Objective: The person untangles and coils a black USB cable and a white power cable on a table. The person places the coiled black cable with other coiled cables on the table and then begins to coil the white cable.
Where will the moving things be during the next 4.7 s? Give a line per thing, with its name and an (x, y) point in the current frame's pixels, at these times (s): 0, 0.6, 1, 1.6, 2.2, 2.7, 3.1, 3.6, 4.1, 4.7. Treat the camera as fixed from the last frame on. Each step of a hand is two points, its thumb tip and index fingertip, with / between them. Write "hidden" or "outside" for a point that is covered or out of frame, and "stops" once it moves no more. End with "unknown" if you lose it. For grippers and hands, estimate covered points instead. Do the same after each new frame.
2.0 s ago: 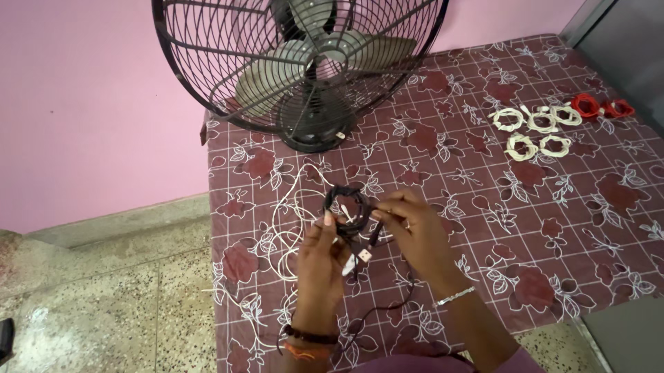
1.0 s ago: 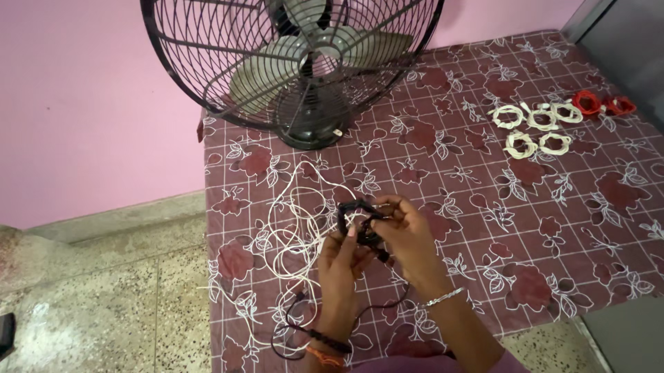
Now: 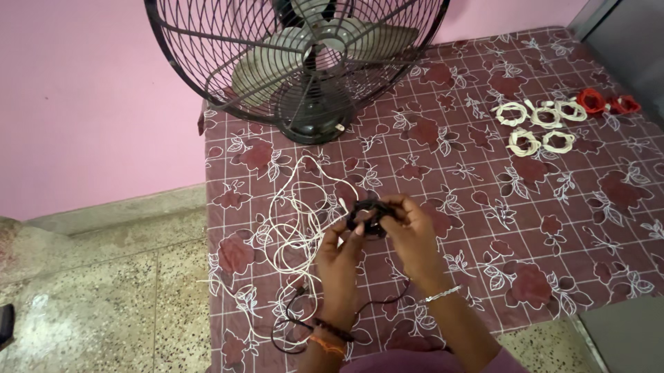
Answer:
black USB cable: (370, 218) (364, 220) (366, 215) (360, 218) (364, 216) (356, 213) (354, 215) (352, 219) (357, 194) (423, 184)
left hand: (360, 229)/(355, 222) (352, 233)/(350, 229) (352, 227)/(350, 220) (345, 228)/(346, 220) (349, 223)/(349, 215) (342, 219)/(340, 211) (341, 219)/(333, 210) (331, 227)/(335, 217) (338, 207)/(338, 201) (406, 193)/(401, 185)
right hand: (382, 218)/(380, 201) (378, 222)/(372, 213) (378, 219)/(375, 208) (371, 218)/(366, 209) (375, 214)/(371, 207) (359, 231)/(361, 215) (364, 226)/(361, 212) (367, 231)/(361, 218) (386, 230)/(368, 227) (442, 199)/(438, 180)

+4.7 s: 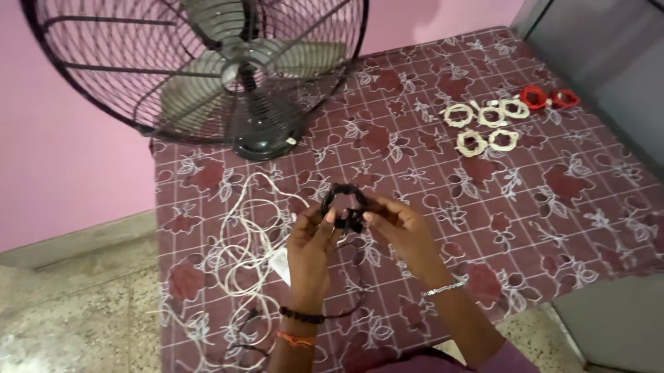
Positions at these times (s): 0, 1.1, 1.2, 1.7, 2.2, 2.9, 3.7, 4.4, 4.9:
black USB cable: (344, 206) (446, 179) (457, 175) (509, 148) (506, 145) (526, 136) stops
left hand: (329, 215)/(326, 207) (435, 183)/(431, 165) (444, 179)/(437, 164) (493, 156)/(493, 137) (500, 160)/(486, 144) (497, 163)/(492, 125) (375, 222)/(361, 182) (342, 287)/(323, 247) (317, 284)/(318, 252)
right hand: (369, 219)/(368, 199) (458, 195)/(465, 174) (472, 194)/(480, 174) (518, 160)/(528, 141) (523, 156)/(531, 138) (498, 157)/(516, 118) (374, 218)/(379, 171) (359, 262)/(348, 242) (355, 256)/(351, 236)

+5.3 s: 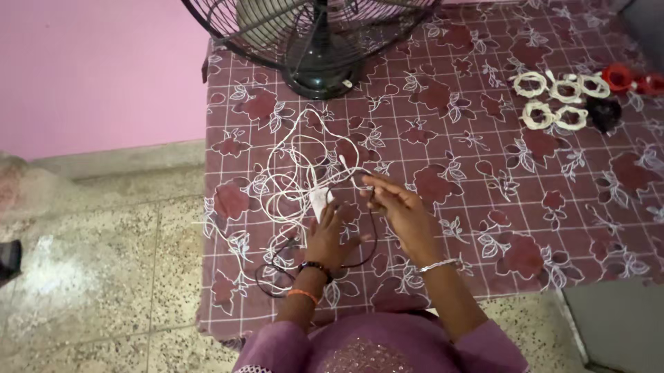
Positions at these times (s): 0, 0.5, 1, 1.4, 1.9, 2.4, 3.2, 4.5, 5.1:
thin black USB cable: (358, 261) (344, 215) (318, 202) (330, 185) (331, 178) (348, 166) (327, 212) (336, 208) (351, 198)
left hand: (365, 238)/(344, 202) (332, 235)/(336, 239) (264, 202)/(265, 197) (324, 189)/(326, 182) (294, 192)/(295, 183) (284, 190)/(285, 182) (315, 205)/(325, 186) (280, 201)/(279, 179) (292, 216)/(292, 196)
right hand: (378, 191)/(367, 179) (393, 150)/(383, 140) (379, 185)/(379, 166) (349, 198)/(346, 193) (364, 189)/(358, 183) (393, 175)/(383, 171) (345, 198)/(342, 177) (389, 189)/(373, 187) (417, 180)/(410, 170)

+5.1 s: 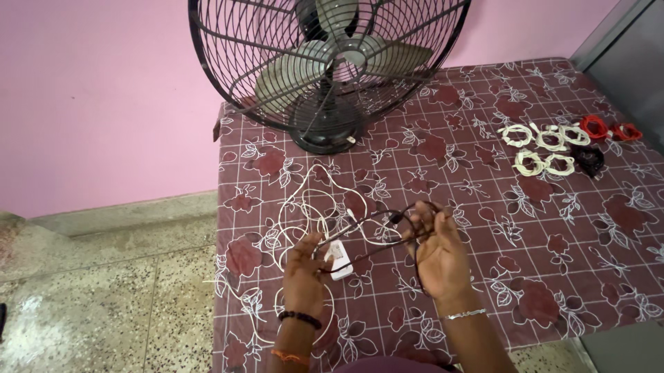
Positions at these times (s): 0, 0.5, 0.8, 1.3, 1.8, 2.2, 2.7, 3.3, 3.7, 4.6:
thin black USB cable: (379, 238) (376, 247) (387, 246) (393, 231) (345, 206) (342, 219) (367, 260) (357, 227) (357, 231) (361, 247)
left hand: (314, 260)/(312, 240) (332, 247)/(345, 249) (318, 247)/(320, 243) (382, 248)/(372, 219) (240, 206)/(252, 206) (231, 213)/(248, 200) (286, 220)/(305, 204) (325, 231)/(337, 218) (319, 225)/(328, 213) (340, 247)/(348, 228)
right hand: (441, 217)/(433, 208) (423, 222)/(415, 220) (458, 211)/(450, 201) (398, 223)/(389, 216) (417, 238)/(421, 229) (435, 259)/(441, 241) (367, 261)/(377, 218) (365, 221)/(355, 210) (356, 242)/(351, 222) (352, 261)/(350, 245)

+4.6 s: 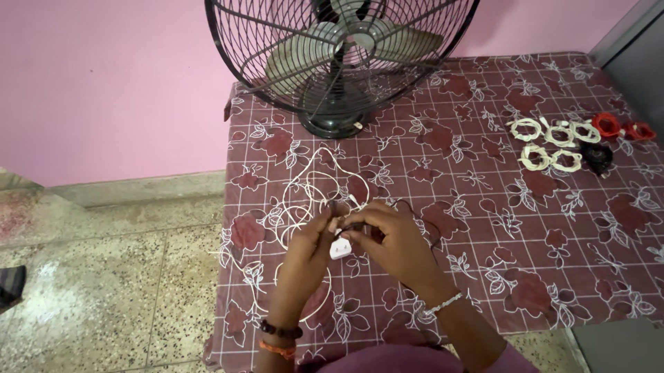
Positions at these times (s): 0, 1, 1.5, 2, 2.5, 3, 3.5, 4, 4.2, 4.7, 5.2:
thin black USB cable: (355, 226) (352, 198) (347, 193) (343, 203) (341, 200) (322, 198) (321, 195) (316, 191) (318, 193) (336, 192) (336, 191)
left hand: (335, 224)/(345, 207) (329, 203)/(349, 204) (320, 193)/(352, 196) (322, 187)/(345, 204) (318, 189)/(346, 186) (300, 176)/(320, 161) (293, 173)/(326, 171) (275, 165)/(316, 156) (292, 173)/(332, 173) (324, 185)/(347, 214) (295, 183)/(350, 182)
right hand: (346, 238)/(345, 224) (358, 188)/(361, 181) (359, 178)/(361, 172) (357, 186)/(348, 183) (352, 183)/(345, 176) (340, 221)/(339, 217) (335, 222)/(341, 217) (347, 231)/(340, 221) (341, 227)/(340, 218) (350, 191)/(348, 182) (357, 164)/(352, 156)

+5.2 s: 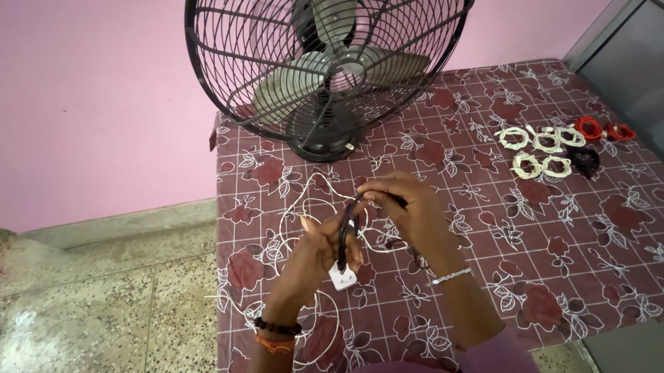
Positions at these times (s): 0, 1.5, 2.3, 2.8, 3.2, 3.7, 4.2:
left hand: (306, 220)/(362, 212) (331, 220)/(351, 207) (347, 229)/(348, 216) (343, 230)/(361, 243) (334, 227)/(358, 225) (325, 222)/(351, 205) (324, 225)/(343, 199)
right hand: (368, 194)/(362, 186) (352, 253)/(353, 239) (362, 246)/(356, 235) (365, 227)/(358, 207) (367, 204)/(357, 203) (372, 202)/(363, 201) (363, 239)/(352, 221)

